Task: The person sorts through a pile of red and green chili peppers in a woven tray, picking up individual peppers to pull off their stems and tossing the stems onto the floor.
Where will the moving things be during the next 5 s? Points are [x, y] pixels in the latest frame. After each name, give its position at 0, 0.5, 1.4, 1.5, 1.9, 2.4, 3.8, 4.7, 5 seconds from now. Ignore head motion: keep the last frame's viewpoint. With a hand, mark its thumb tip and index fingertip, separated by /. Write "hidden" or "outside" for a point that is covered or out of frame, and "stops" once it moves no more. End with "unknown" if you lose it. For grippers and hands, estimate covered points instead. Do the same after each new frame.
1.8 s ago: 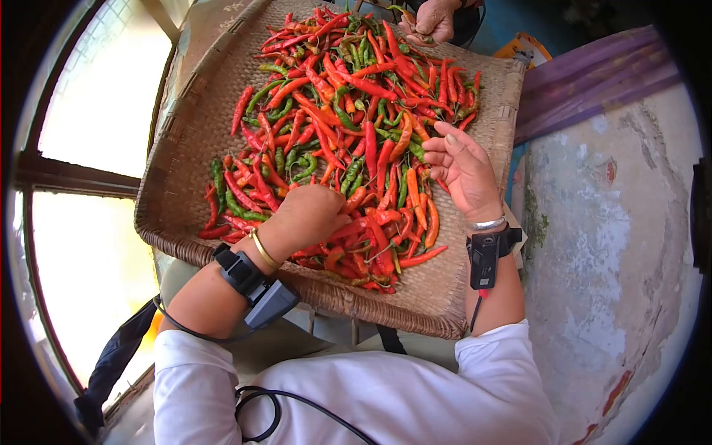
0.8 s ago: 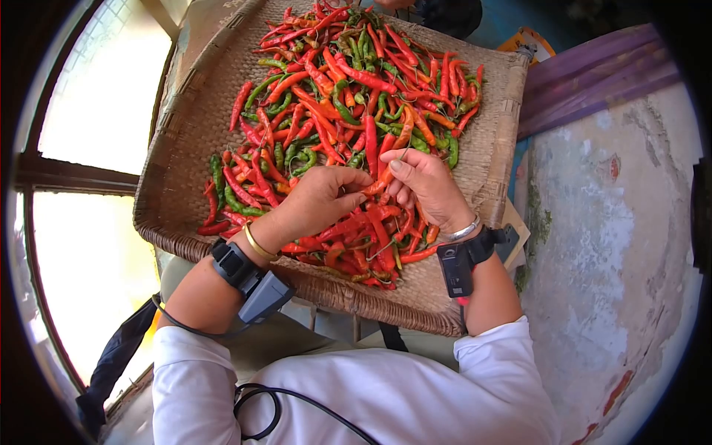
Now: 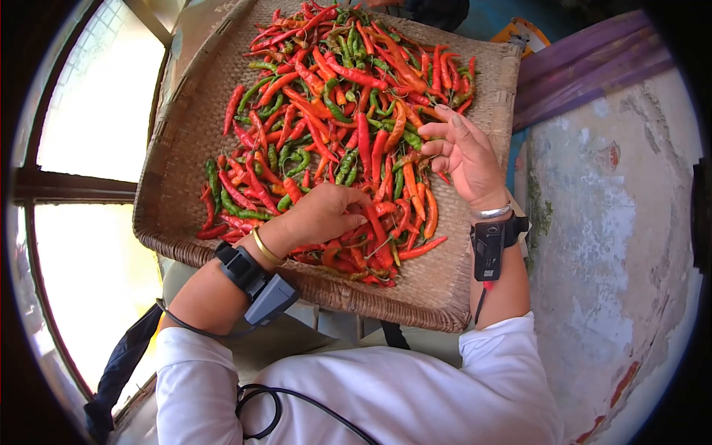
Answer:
long red chili pepper: [376, 224] [381, 212] [400, 167] [403, 164] [399, 167] [402, 130] [391, 49] hidden hidden
thick orange-red chili pepper: hidden hidden hidden hidden hidden hidden [376, 229] [371, 195] [366, 169]
left hand: [362, 218]/[367, 204] [362, 182]/[357, 190] [359, 180]/[360, 185] [358, 190]/[361, 181] [354, 202]/[361, 179] [366, 220]/[363, 216] [355, 232]/[354, 222] [363, 206]/[360, 208] [354, 180]/[361, 180]
right hand: [458, 116]/[438, 108] [389, 176]/[378, 174] [425, 146]/[420, 134] [437, 139]/[429, 128] [432, 141]/[426, 129] [450, 123]/[438, 111] [416, 158]/[406, 161] [394, 155]/[379, 163] [391, 159]/[387, 177]

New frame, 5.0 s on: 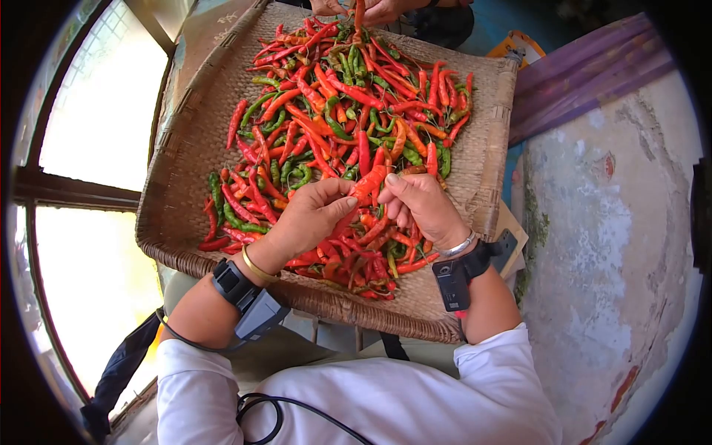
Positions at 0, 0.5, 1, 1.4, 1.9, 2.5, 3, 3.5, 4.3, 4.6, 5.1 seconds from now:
thick orange-red chili pepper: [367, 186] [402, 164] [400, 99] [400, 99] [400, 99] hidden hidden hidden hidden hidden hidden
wrinkled orange chili pepper: hidden hidden [379, 227] [374, 219] [393, 187] [370, 97] [370, 97] hidden hidden hidden hidden
wrinkled red chili pepper: hidden hidden hidden hidden hidden hidden hidden [272, 215] [371, 193] [357, 202] hidden
left hand: [355, 197]/[362, 196] [358, 241]/[360, 232] [360, 237]/[360, 230] [363, 229]/[368, 205] [342, 206]/[340, 189] [254, 178]/[260, 171] [254, 200]/[259, 194] [257, 210]/[259, 207] [362, 231]/[362, 207] [336, 231]/[331, 229] [316, 167]/[323, 159]
right hand: [391, 177]/[387, 194] [425, 142]/[417, 150] [400, 204]/[411, 197] [377, 228]/[371, 220] [422, 175]/[410, 177] [402, 172]/[391, 167] [421, 161]/[410, 160] [416, 164]/[404, 161] [361, 202]/[355, 210] [370, 203]/[370, 220] [382, 196]/[375, 201]

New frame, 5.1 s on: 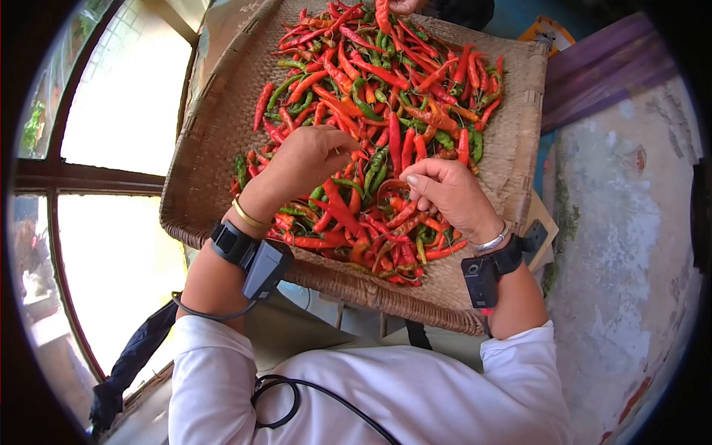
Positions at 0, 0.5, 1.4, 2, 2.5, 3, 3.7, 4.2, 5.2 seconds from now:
glossy orange-red chili pepper: hidden [342, 196] [400, 186] [362, 72] hidden hidden hidden hidden hidden
tapered deep red chili pepper: hidden hidden hidden hidden [350, 223] [364, 220] [393, 197] [421, 163] hidden
plump red chili pepper: hidden hidden hidden hidden hidden hidden hidden [400, 211] [414, 156]
left hand: [343, 147]/[351, 139] [328, 193]/[337, 184] [378, 222]/[380, 215] [353, 148]/[352, 141] [335, 222]/[345, 210] [340, 215]/[343, 206] [358, 197]/[362, 165] [380, 213]/[397, 185] [413, 199]/[417, 187]
right hand: [411, 178]/[403, 182] [386, 199]/[382, 197] [406, 165]/[398, 174] [421, 156]/[407, 162] [414, 163]/[402, 165] [384, 190]/[377, 191] [398, 210]/[401, 214] [430, 164]/[434, 150] [421, 156]/[417, 164]

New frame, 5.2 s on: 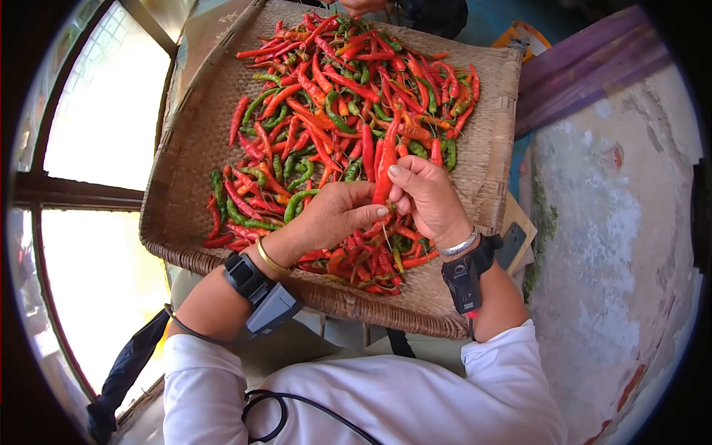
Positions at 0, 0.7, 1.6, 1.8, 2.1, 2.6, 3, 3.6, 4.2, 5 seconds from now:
plump red chili pepper: [386, 167] [378, 188] [365, 199] [369, 198] [366, 202] [360, 200] [360, 209] [365, 218] [374, 221] [374, 220]
smooth red chili pepper: hidden hidden hidden [405, 168] [403, 157] [400, 169] [400, 169] [400, 169] [400, 169] [396, 184]
smooth orange chili pepper: hidden hidden hidden hidden hidden hidden [390, 184] [387, 185] [406, 126] hidden
left hand: [387, 210]/[391, 198] [378, 227]/[382, 219] [356, 226]/[367, 203] [353, 220]/[366, 201] [346, 212]/[362, 195] [340, 203]/[353, 193] [344, 205]/[356, 200] [352, 218]/[359, 210] [360, 225]/[369, 217] [357, 225]/[371, 220]
right hand: [393, 167]/[389, 175] [383, 184]/[385, 143] [418, 200]/[411, 186] [425, 210]/[415, 202] [424, 201]/[420, 199] [414, 194]/[411, 190] [412, 188]/[409, 185] [407, 182]/[405, 181] [440, 137]/[431, 126] [412, 182]/[410, 169]

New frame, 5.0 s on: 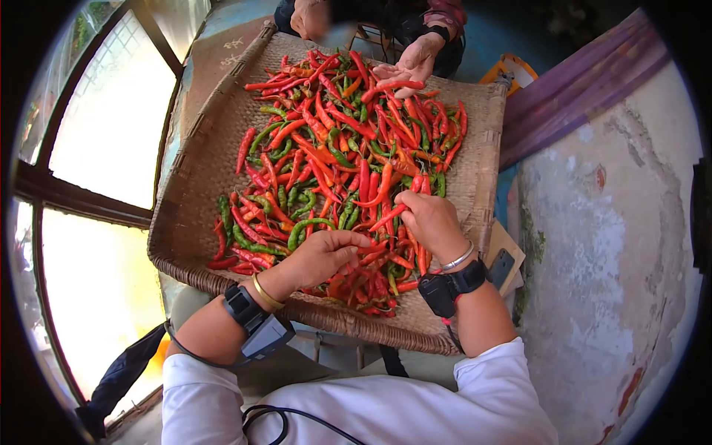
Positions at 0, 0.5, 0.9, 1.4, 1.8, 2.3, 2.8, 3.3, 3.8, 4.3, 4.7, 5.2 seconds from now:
plump red chili pepper: [372, 247] [372, 250] [372, 253] [374, 245] [358, 244] [338, 243] [364, 232] [358, 225] [349, 213] [137, 299] [143, 353] [165, 345]
smooth red chili pepper: [392, 215] [380, 238] [381, 125] [381, 125] [381, 125] [381, 125] [381, 125] [381, 125] hidden hidden hidden hidden
curved orange-red chili pepper: hidden hidden hidden [387, 216] [353, 227] [363, 228] [383, 151] hidden hidden hidden hidden hidden
left hand: [356, 251]/[369, 247] [368, 261]/[368, 268] [362, 262]/[367, 265] [352, 251]/[367, 238] [353, 234]/[361, 230] [335, 216]/[349, 225] [342, 228]/[352, 222] [338, 225]/[348, 213] [321, 226]/[330, 221] [137, 310]/[141, 308] [146, 362]/[144, 360] [163, 349]/[163, 346]
right hand: [405, 213]/[404, 201] [395, 232]/[392, 223] [424, 180]/[429, 162] [394, 214]/[399, 209] [381, 238]/[374, 234] [389, 216]/[380, 212] [425, 170]/[414, 162] [374, 231]/[366, 223] [391, 205]/[392, 175] [406, 206]/[397, 201] [311, 268]/[306, 263] [296, 296]/[293, 291]

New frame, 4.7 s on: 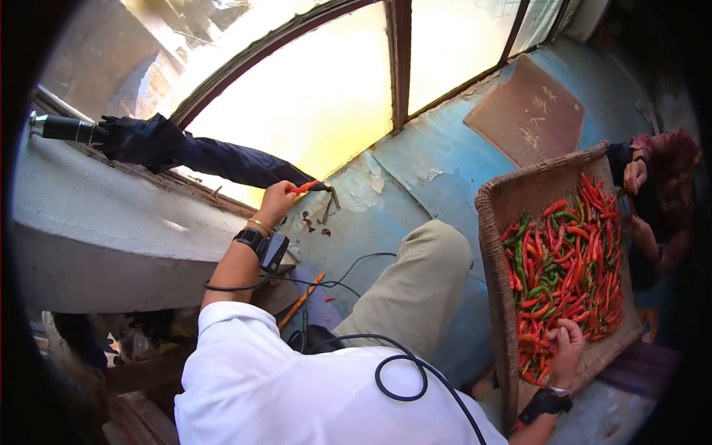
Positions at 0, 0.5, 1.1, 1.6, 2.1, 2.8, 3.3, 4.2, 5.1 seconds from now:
plump red chili pepper: [305, 187] [329, 207] [384, 182] [361, 191] [380, 165] [393, 178] [393, 178] hidden hidden
thin orange-red chili pepper: hidden hidden hidden hidden hidden hidden [574, 271] [571, 310] [611, 277]
left hand: [295, 193]/[295, 190] [324, 207]/[325, 205] [373, 178]/[376, 172] [358, 190]/[359, 186] [364, 182]/[356, 181] [566, 290]/[572, 278] [573, 287]/[577, 290] [579, 320]/[581, 313] [573, 321]/[573, 315]
right hand: [563, 327]/[560, 321] [542, 331]/[539, 325] [529, 337]/[524, 331] [529, 333]/[526, 327] [530, 333]/[527, 327] [578, 335]/[576, 328] [594, 331]/[590, 325] [579, 332]/[584, 319] [604, 330]/[613, 324]

